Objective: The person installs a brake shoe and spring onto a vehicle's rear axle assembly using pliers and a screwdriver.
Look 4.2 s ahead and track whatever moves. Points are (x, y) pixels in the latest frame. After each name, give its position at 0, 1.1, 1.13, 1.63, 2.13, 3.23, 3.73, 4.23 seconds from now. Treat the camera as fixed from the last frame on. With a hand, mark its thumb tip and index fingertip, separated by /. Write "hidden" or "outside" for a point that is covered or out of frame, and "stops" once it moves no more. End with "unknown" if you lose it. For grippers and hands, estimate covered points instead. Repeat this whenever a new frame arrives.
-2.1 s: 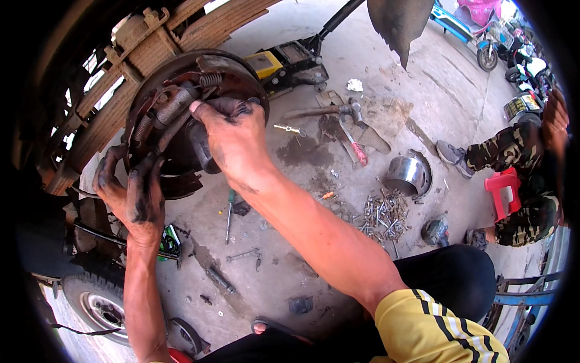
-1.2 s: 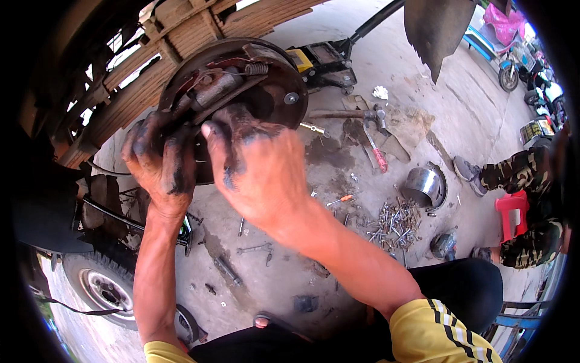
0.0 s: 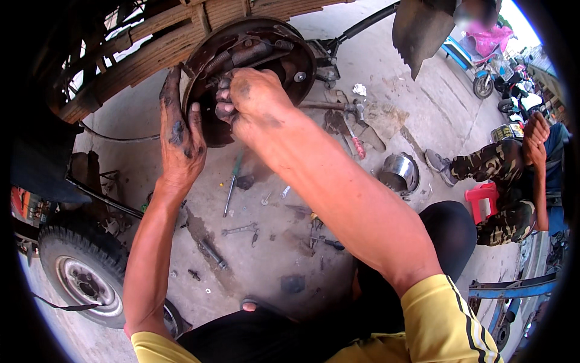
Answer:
rusty curved brake shoe: (193, 95) (196, 94) (196, 93) (187, 95) (192, 91) (201, 86) (191, 95) (183, 105)
left hand: (195, 104)/(176, 73) (207, 106)/(178, 85) (208, 106)/(177, 85) (208, 110)/(174, 93) (206, 110)/(183, 80) (222, 108)/(191, 81) (203, 113)/(172, 84) (161, 123)/(162, 93)
right hand: (225, 78)/(231, 77) (283, 51)/(270, 31) (277, 54)/(264, 29) (251, 78)/(236, 30) (252, 83)/(222, 44) (258, 89)/(241, 27) (265, 47)/(274, 17) (280, 56)/(288, 24)

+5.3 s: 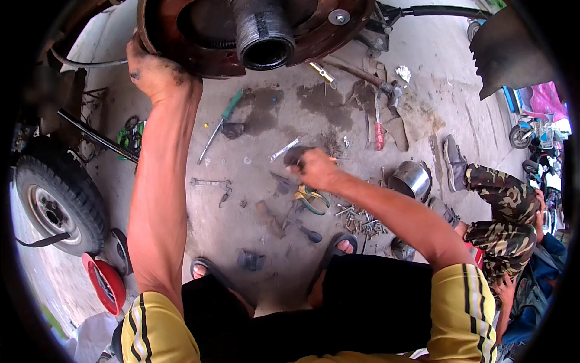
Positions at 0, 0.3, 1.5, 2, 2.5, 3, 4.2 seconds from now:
rusty curved brake shoe: (172, 41) (175, 36) (153, 36) (143, 23) (132, 22) (131, 31) (129, 31)
left hand: (140, 30)/(160, 6) (138, 35)/(159, 13) (154, 39)/(151, 27) (151, 58)/(143, 40) (151, 62)/(147, 38) (149, 61)/(145, 39) (148, 63)/(141, 43)
right hand: (289, 167)/(290, 161) (246, 172)/(250, 159) (191, 90)/(185, 79) (178, 81)/(183, 67) (168, 97)/(169, 72) (172, 98)/(171, 71) (176, 100)/(180, 66)

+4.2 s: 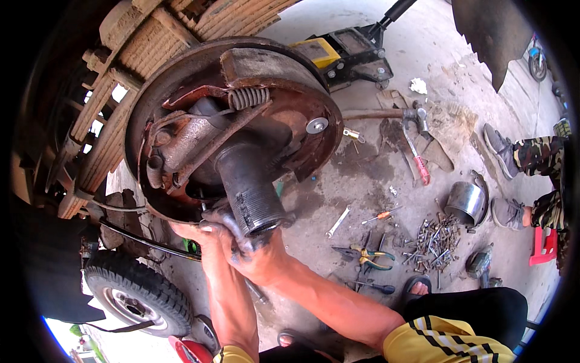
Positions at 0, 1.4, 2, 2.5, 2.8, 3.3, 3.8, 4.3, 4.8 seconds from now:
rusty curved brake shoe: (152, 186) (136, 191) (169, 166) (194, 165) (197, 160) (208, 149) stops
left hand: (183, 201)/(169, 182) (179, 199)/(164, 181) (195, 177)/(181, 155) (188, 194)/(195, 192) (280, 250)/(280, 244) (291, 239)/(291, 235) (193, 196)/(196, 187) (208, 168)/(211, 157) (208, 174)/(215, 161)
right hand: (220, 236)/(210, 214) (213, 233)/(205, 212) (206, 202)/(218, 182) (218, 189)/(224, 188) (219, 189)/(220, 189) (228, 186)/(233, 180) (228, 187)/(232, 180) (227, 187)/(231, 184) (225, 191)/(234, 186)

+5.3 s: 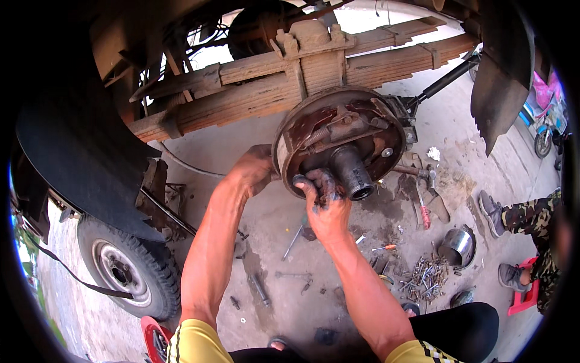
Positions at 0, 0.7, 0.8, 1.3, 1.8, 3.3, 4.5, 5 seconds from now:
rusty curved brake shoe: (288, 152) (280, 148) (277, 146) (274, 142) (267, 139) (253, 172) stops
short threaded adjuster bolt: (235, 302) (235, 302) (235, 302) (235, 302) (235, 302) (235, 302) (235, 302) (223, 297)
left hand: (293, 156)/(296, 152) (277, 161)/(284, 157) (278, 158)/(284, 156) (271, 167)/(270, 154) (266, 154)/(270, 146) (275, 209)/(265, 190) (303, 304)/(298, 293) (229, 301)/(224, 296)
right hand: (305, 181)/(312, 179) (302, 182)/(308, 179) (301, 181)/(307, 178) (295, 181)/(305, 177) (294, 180)/(303, 176) (400, 236)/(405, 230) (362, 292)/(357, 278) (336, 295)/(328, 289)

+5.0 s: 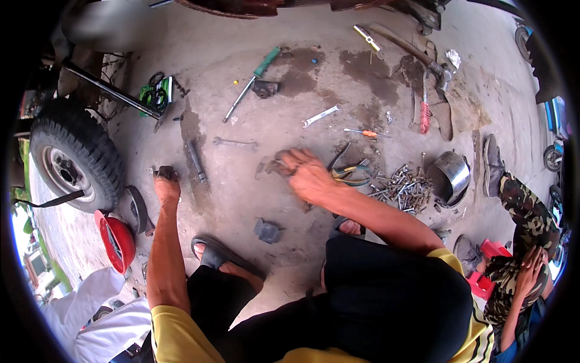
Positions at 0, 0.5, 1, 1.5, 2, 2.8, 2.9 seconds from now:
short threaded adjuster bolt: (165, 171) (220, 154) (267, 153) (290, 154) (287, 155) (303, 157) (303, 157)
small dark hooked spring: (270, 167) (265, 166) (313, 155) (322, 169) (323, 165) (334, 161) (334, 161)
left hand: (175, 174)/(170, 169) (212, 152)/(218, 145) (260, 157)/(263, 140) (271, 160)/(269, 146) (273, 154)/(275, 146) (285, 160)/(285, 150) (285, 160)/(285, 151)
right hand: (287, 180)/(279, 169) (274, 176)/(272, 170) (301, 161)/(295, 151) (297, 174)/(296, 168) (307, 170)/(302, 162) (310, 172)/(310, 164) (310, 171)/(310, 163)

